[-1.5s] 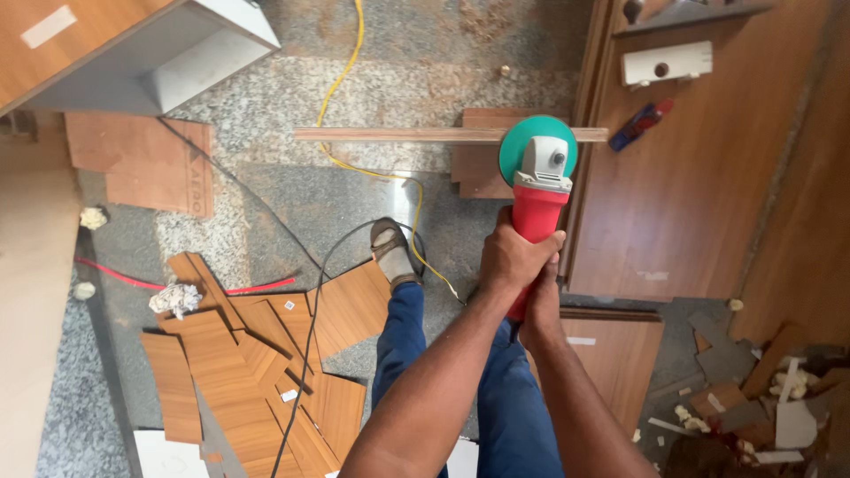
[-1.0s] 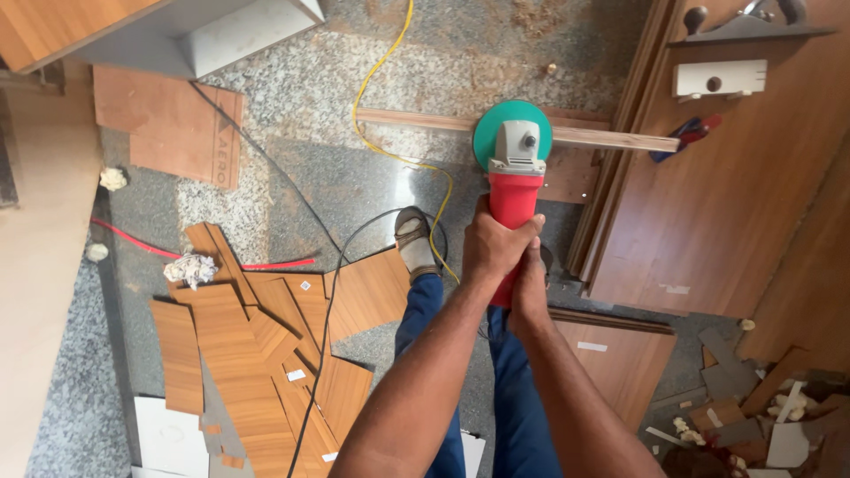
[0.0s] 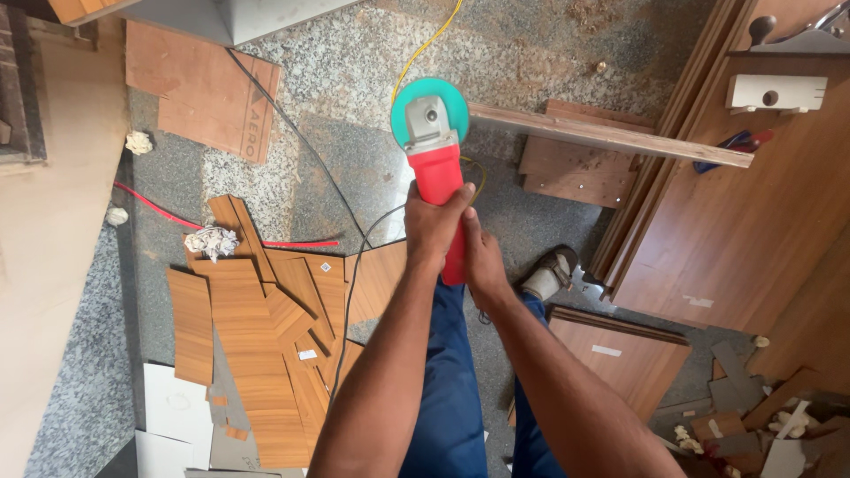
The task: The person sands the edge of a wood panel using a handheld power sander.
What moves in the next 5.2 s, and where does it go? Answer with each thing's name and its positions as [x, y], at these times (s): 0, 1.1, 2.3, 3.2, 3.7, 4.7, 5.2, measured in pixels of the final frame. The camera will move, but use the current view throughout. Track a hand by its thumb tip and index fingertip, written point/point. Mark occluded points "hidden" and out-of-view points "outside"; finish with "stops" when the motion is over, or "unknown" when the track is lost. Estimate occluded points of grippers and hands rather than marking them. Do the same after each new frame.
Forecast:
red power sander with green disc: [437, 173] [456, 182] [537, 207] [539, 207] [613, 219] [456, 179] [484, 195]
left hand: [469, 187]/[446, 179] [487, 201]/[462, 190] [571, 227]/[532, 208] [574, 228]/[535, 209] [639, 247]/[597, 216] [487, 197]/[459, 186] [516, 215]/[486, 200]
right hand: [474, 212]/[446, 241] [492, 229]/[458, 245] [563, 253]/[526, 255] [565, 253]/[527, 258] [623, 268]/[579, 253] [491, 225]/[459, 243] [515, 240]/[481, 251]

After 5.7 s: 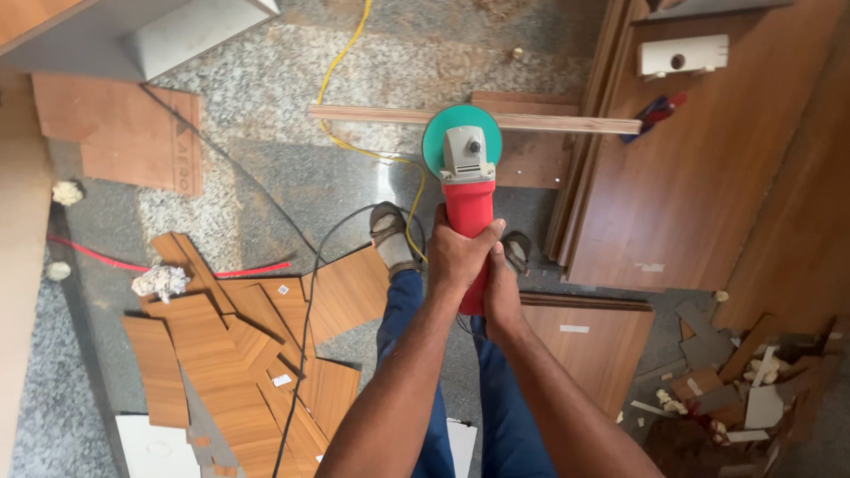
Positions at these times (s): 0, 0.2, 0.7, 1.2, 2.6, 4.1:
red power sander with green disc: [469, 203] [499, 202] [597, 207] [457, 219] [207, 294] [204, 296]
laminated plywood panel: [475, 119] [475, 119] [475, 119] [475, 119] [487, 138] [492, 141]
left hand: [500, 223]/[465, 207] [531, 225]/[495, 207] [625, 244]/[581, 217] [488, 247]/[474, 228] [235, 305]/[242, 294] [231, 311]/[235, 296]
right hand: [500, 248]/[469, 249] [527, 249]/[497, 245] [609, 266]/[564, 249] [466, 348]/[477, 284] [421, 142]/[420, 130] [619, 149]/[604, 115]

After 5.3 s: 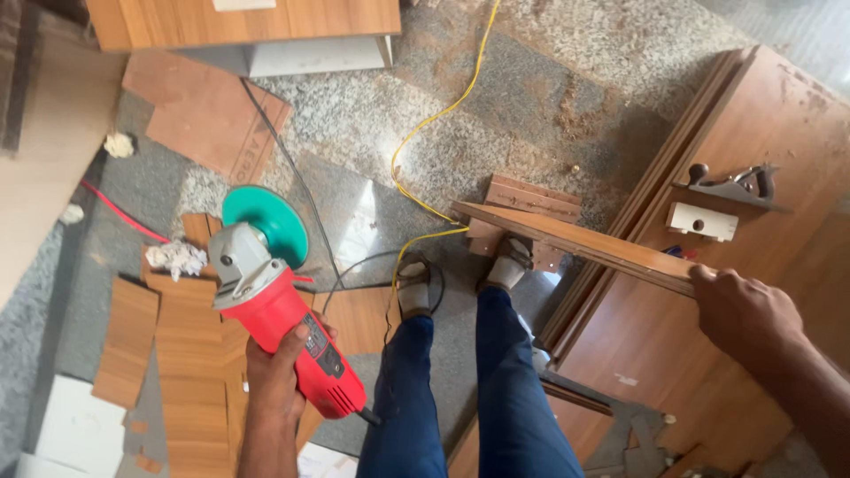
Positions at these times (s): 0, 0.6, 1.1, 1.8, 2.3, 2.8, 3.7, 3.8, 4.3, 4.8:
red power sander with green disc: [275, 305] [274, 322] [255, 336] [260, 330] [258, 350] [266, 358] [258, 363] [252, 361] [223, 266] [382, 185]
laminated plywood panel: [584, 244] [589, 235] [628, 257] [549, 224] [529, 224] [515, 210] [502, 208] [507, 206] [520, 210] [476, 194]
left hand: [303, 320]/[300, 304] [304, 337]/[302, 321] [285, 347]/[283, 332] [296, 351]/[295, 336] [290, 366]/[278, 344] [298, 372]/[287, 351] [295, 378]/[287, 359] [293, 378]/[285, 361] [282, 304]/[216, 268] [407, 230]/[362, 182]
right hand: [707, 294]/[700, 279] [611, 246]/[616, 219] [677, 287]/[687, 278] [541, 233]/[541, 228] [534, 226]/[537, 218] [582, 227]/[601, 209] [558, 226]/[563, 208] [562, 228]/[567, 210] [569, 232]/[571, 211] [523, 214]/[527, 201]

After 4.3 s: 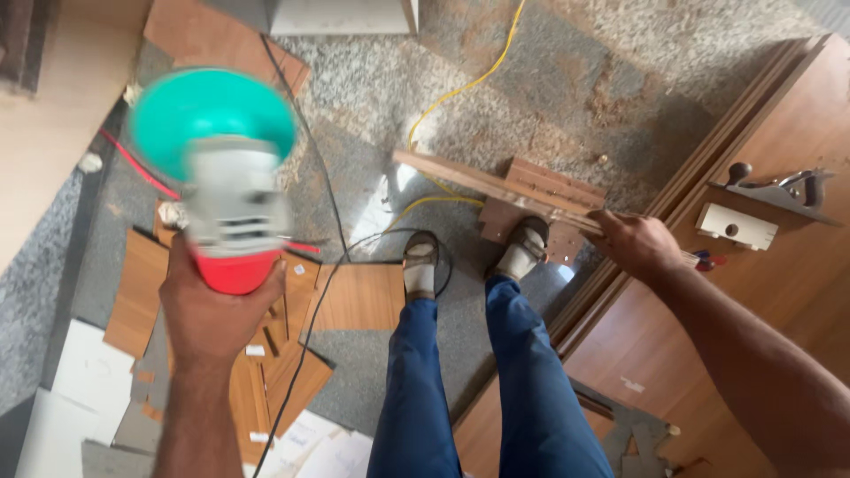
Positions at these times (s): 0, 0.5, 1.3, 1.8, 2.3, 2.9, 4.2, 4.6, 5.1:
red power sander with green disc: [228, 219] [397, 157] [307, 195] [297, 198] [157, 225] [297, 272] [578, 285] [524, 262] [426, 238]
laminated plywood panel: [538, 207] [494, 185] [509, 194] [487, 181] [502, 194] [517, 198] stops
left hand: [282, 265]/[221, 220] [417, 208]/[377, 151] [352, 243]/[315, 204] [345, 246]/[305, 210] [120, 286]/[90, 207] [329, 310]/[314, 284] [594, 317]/[563, 288] [547, 290]/[511, 267] [458, 253]/[436, 237]
right hand: [586, 237]/[592, 216] [541, 212]/[547, 200] [567, 234]/[571, 219] [531, 221]/[546, 207] [530, 234]/[536, 179] [349, 412]/[363, 353] [511, 355]/[518, 334] [471, 343]/[478, 321] [412, 340]/[423, 294]

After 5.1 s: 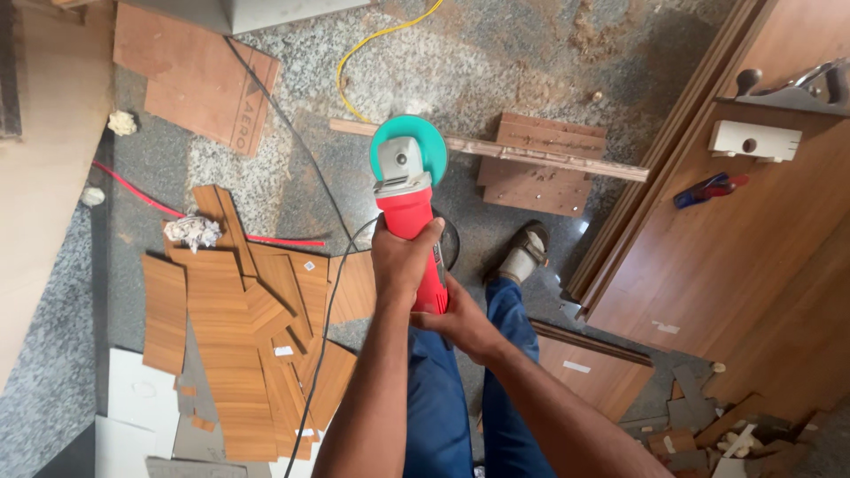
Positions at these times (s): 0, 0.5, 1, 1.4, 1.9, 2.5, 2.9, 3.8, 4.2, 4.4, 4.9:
red power sander with green disc: [409, 212] [435, 228] [574, 220] [573, 214] [573, 217] [576, 221] [579, 220] [515, 225] [565, 223] [560, 220] [471, 211]
laminated plywood panel: [487, 150] [487, 150] [494, 138] [509, 125] [511, 128] [515, 127] [509, 128] [504, 126] [508, 127] [505, 127] [508, 134]
left hand: [442, 221]/[419, 209] [465, 237]/[427, 217] [594, 244]/[555, 214] [595, 237]/[557, 211] [597, 240]/[558, 213] [599, 243]/[560, 214] [600, 243]/[563, 214] [549, 238]/[504, 214] [590, 241]/[550, 220] [587, 240]/[545, 216] [499, 221]/[462, 207]
right hand: [414, 317]/[421, 270] [563, 238]/[566, 231] [606, 180]/[612, 156] [602, 174]/[604, 150] [599, 178]/[599, 150] [604, 173]/[601, 144] [603, 168]/[601, 144] [595, 172]/[600, 151] stops

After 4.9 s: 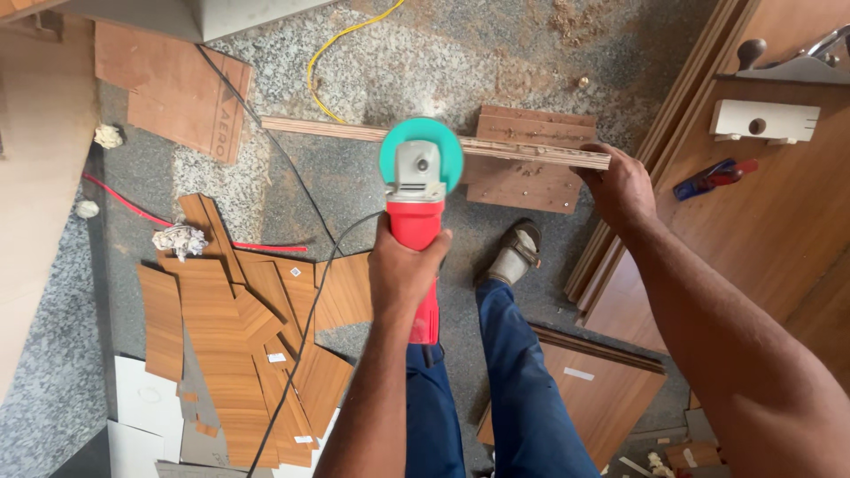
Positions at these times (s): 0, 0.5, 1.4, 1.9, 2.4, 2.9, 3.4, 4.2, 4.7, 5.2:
red power sander with green disc: [417, 223] [449, 229] [451, 229] [408, 216] [394, 214] [321, 212] [295, 214] [315, 215] [308, 217] [300, 214]
laminated plywood panel: [437, 142] [445, 139] [451, 136] [456, 136] [461, 138] [470, 139] stops
left hand: [445, 234]/[410, 219] [478, 243]/[442, 219] [475, 244]/[439, 220] [437, 231]/[404, 212] [421, 229]/[387, 209] [348, 222]/[317, 207] [321, 220]/[296, 203] [339, 228]/[310, 207] [333, 230]/[302, 207] [326, 227]/[299, 206]
right hand: [573, 166]/[580, 148] [574, 164]/[593, 144] [582, 163]/[592, 150] [582, 163]/[594, 147] [585, 164]/[599, 150] [589, 166]/[604, 152] stops

